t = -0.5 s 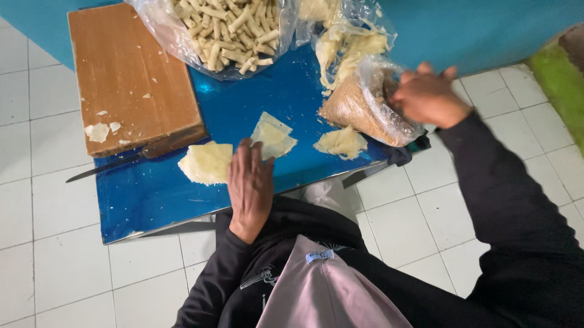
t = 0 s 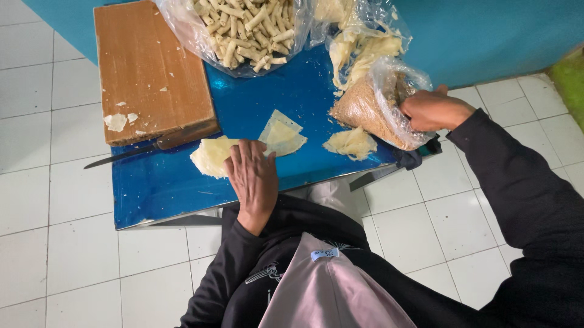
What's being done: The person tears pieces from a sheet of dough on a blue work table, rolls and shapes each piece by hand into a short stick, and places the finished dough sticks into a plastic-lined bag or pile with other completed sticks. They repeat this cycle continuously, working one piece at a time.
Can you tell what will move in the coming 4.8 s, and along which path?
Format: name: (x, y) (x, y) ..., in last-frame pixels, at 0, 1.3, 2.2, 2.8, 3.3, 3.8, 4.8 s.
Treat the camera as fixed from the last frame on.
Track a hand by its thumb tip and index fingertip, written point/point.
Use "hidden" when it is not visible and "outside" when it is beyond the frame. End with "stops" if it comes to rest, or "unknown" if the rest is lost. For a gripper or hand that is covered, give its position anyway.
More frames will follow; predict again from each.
left hand: (273, 155)/(264, 148) (282, 156)/(275, 139) (281, 157)/(281, 143) (279, 138)/(280, 137) (281, 140)/(278, 137) (277, 133)/(274, 132) (269, 153)/(275, 137)
right hand: (419, 121)/(417, 124) (324, 160)/(316, 156) (298, 154)/(296, 145) (290, 142)/(291, 139) (287, 142)/(289, 137) (284, 140)/(286, 132) (289, 135)/(285, 130)

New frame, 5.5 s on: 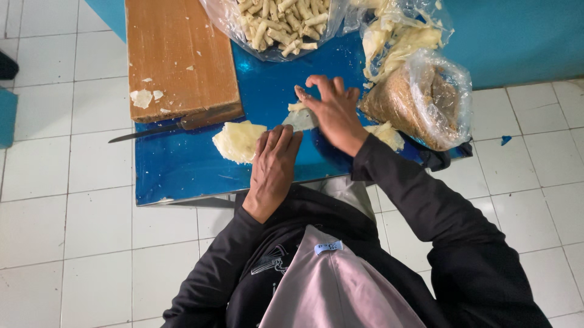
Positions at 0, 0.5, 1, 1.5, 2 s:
thin pale yellow dough piece: (297, 107) (311, 103) hidden hidden hidden
left hand: (292, 153)/(298, 131) (290, 150)/(297, 127) (291, 125)/(280, 120) (290, 123)/(286, 119) (295, 126)/(292, 110)
right hand: (320, 106)/(297, 89) (320, 103)/(306, 76) (425, 14)/(426, 17) (448, 119)/(440, 120) (438, 122)/(436, 122)

